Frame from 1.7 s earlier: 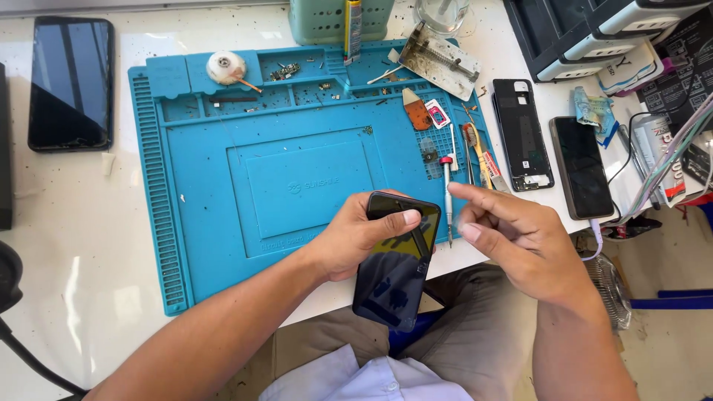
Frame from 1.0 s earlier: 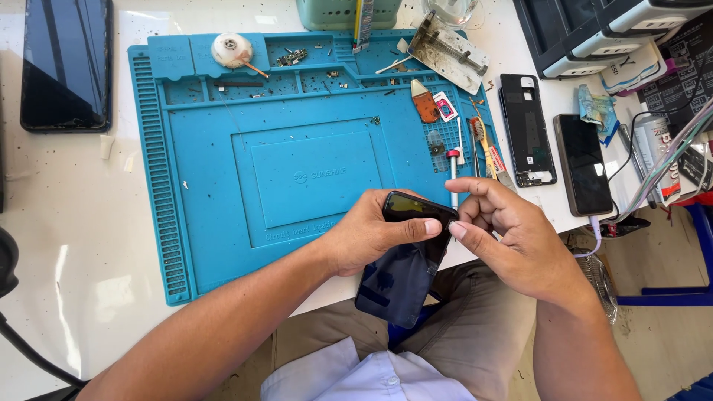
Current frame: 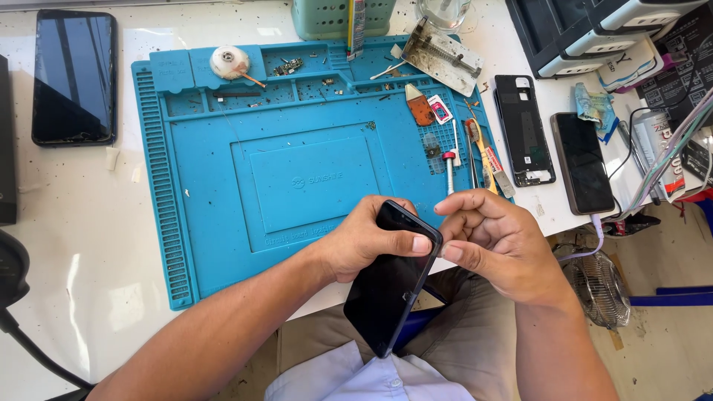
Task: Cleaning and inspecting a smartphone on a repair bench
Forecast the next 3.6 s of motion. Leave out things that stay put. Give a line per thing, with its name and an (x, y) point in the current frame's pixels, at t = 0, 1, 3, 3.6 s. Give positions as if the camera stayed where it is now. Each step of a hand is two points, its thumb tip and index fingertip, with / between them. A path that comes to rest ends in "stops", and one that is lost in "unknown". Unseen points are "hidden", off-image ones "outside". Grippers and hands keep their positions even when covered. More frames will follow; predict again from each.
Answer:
black smartphone: (391, 278) (365, 293) (397, 172) (403, 182)
left hand: (433, 252)/(417, 245) (418, 216)/(411, 248) (414, 203)/(421, 186) (419, 211)/(427, 203)
right hand: (446, 249)/(440, 205) (446, 220)/(409, 206) unknown

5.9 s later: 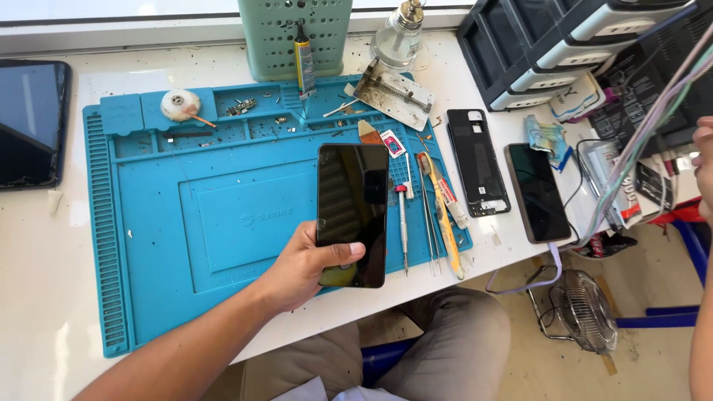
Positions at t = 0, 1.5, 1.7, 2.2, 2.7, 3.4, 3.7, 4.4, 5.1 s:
black smartphone: (352, 215) (370, 235) (370, 236) (371, 237) (373, 240) (355, 231) (374, 249) (382, 247) (367, 245)
left hand: (364, 248)/(330, 251) (368, 278)/(366, 268) (371, 278)/(368, 268) (365, 260)/(364, 265) (365, 258)/(361, 273) (353, 247)/(359, 251) (368, 274)/(369, 274) (373, 281)/(355, 280) (371, 268)/(350, 276)
right hand: (701, 127)/(697, 121) (415, 281)/(406, 265) (415, 279)/(407, 262) (391, 304)/(397, 262) (379, 310)/(390, 255) (392, 336)/(396, 272) (390, 324)/(398, 263) (373, 324)/(388, 264) (365, 309)/(377, 266)

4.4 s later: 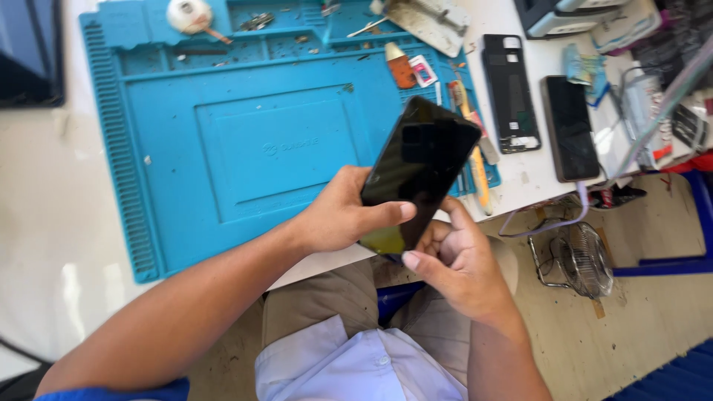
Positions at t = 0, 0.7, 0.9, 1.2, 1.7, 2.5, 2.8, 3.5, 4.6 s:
black smartphone: (419, 176) (402, 174) (403, 173) (402, 173) (405, 168) (391, 165) (393, 181) (413, 176) (356, 166)
left hand: (410, 210)/(389, 210) (406, 198)/(383, 208) (408, 198)/(391, 207) (407, 198)/(390, 210) (407, 192)/(386, 209) (389, 182)/(390, 191) (385, 199)/(386, 199) (408, 194)/(408, 197) (374, 158)/(365, 151)
right hand: (407, 255)/(421, 197) (403, 238)/(412, 197) (402, 236)/(409, 195) (400, 235)/(411, 194) (432, 233)/(428, 185) (415, 242)/(406, 193) (390, 259)/(397, 191) (387, 204)/(396, 186) (582, 157)/(586, 150)

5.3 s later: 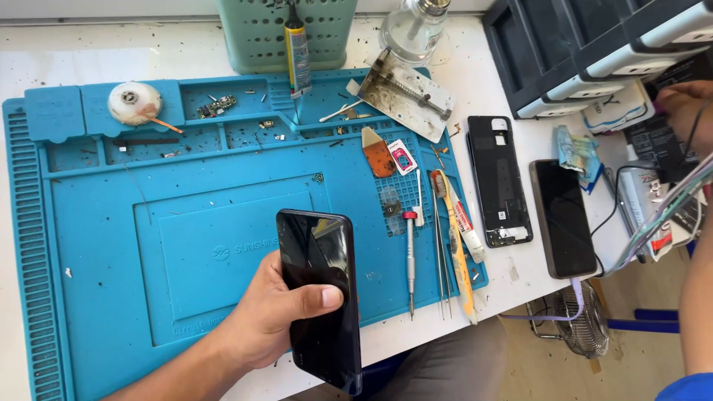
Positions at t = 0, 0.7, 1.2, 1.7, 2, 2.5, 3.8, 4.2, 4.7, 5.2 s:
black smartphone: (321, 301) (316, 300) (315, 299) (320, 291) (324, 307) (324, 331) (327, 337) (326, 343) (326, 338) (309, 283)
left hand: (338, 295)/(339, 280) (335, 296)/(334, 282) (333, 296)/(330, 276) (290, 247)/(345, 244) (326, 298)/(351, 261) (340, 352)/(348, 303) (351, 369)/(368, 298) (351, 357)/(357, 308) (342, 346)/(360, 299) (332, 282)/(335, 252)
right hand: (661, 90)/(657, 92) (678, 105)/(676, 112) (683, 124)/(681, 133) (660, 212)/(654, 206) (441, 342)/(425, 266) (377, 362)/(376, 275) (365, 375)/(357, 330) (354, 374)/(351, 340) (336, 375)/(342, 306) (332, 358)/(335, 291)

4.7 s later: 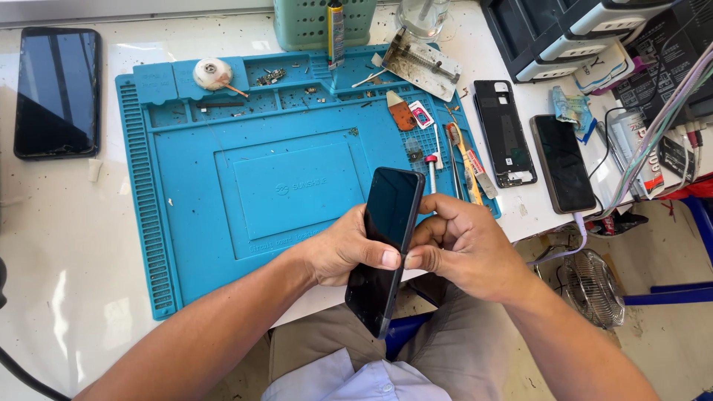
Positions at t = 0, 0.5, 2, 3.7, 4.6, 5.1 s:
black smartphone: (384, 252) (372, 203) (395, 204) (395, 227) (387, 252) (386, 254)
left hand: (395, 265)/(405, 231) (389, 202)/(387, 184) (387, 158)/(384, 160) (402, 180)/(396, 178) (411, 217)/(402, 203) (412, 218)/(403, 205)
right hand: (402, 261)/(399, 220) (400, 243)/(391, 210) (660, 52)/(657, 48) (691, 114)/(675, 115) (427, 220)/(422, 166) (422, 220)/(415, 165)

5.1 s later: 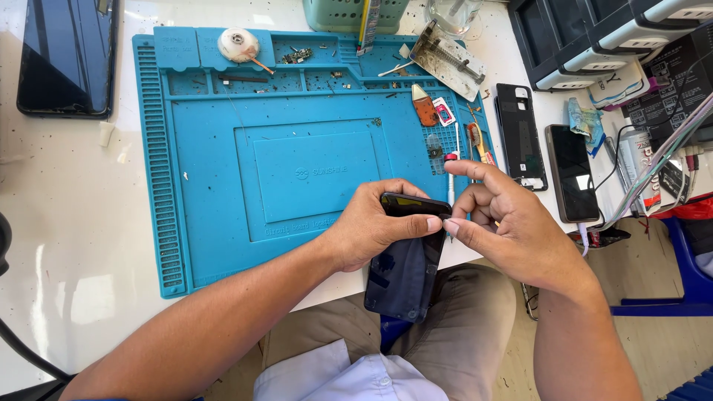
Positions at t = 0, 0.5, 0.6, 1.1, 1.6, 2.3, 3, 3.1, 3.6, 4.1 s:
black smartphone: (407, 256) (405, 254) (405, 255) (412, 260) (412, 272) (401, 284) (393, 281) (390, 282) (385, 269) (410, 192)
left hand: (437, 222)/(426, 208) (434, 208)/(428, 205) (430, 204)/(427, 200) (438, 229)/(426, 215) (453, 245)/(431, 229) (436, 256)/(425, 240) (424, 244)/(415, 238) (421, 243)/(414, 240) (418, 211)/(415, 210) (374, 146)/(371, 154)
right hand: (448, 225)/(444, 169) (441, 217)/(438, 169) (437, 217)/(434, 169) (459, 223)/(449, 175) (454, 235)/(443, 189) (438, 244)/(432, 197) (426, 240)/(425, 191) (426, 242)/(426, 189) (402, 200)/(407, 178) (432, 247)/(434, 247)

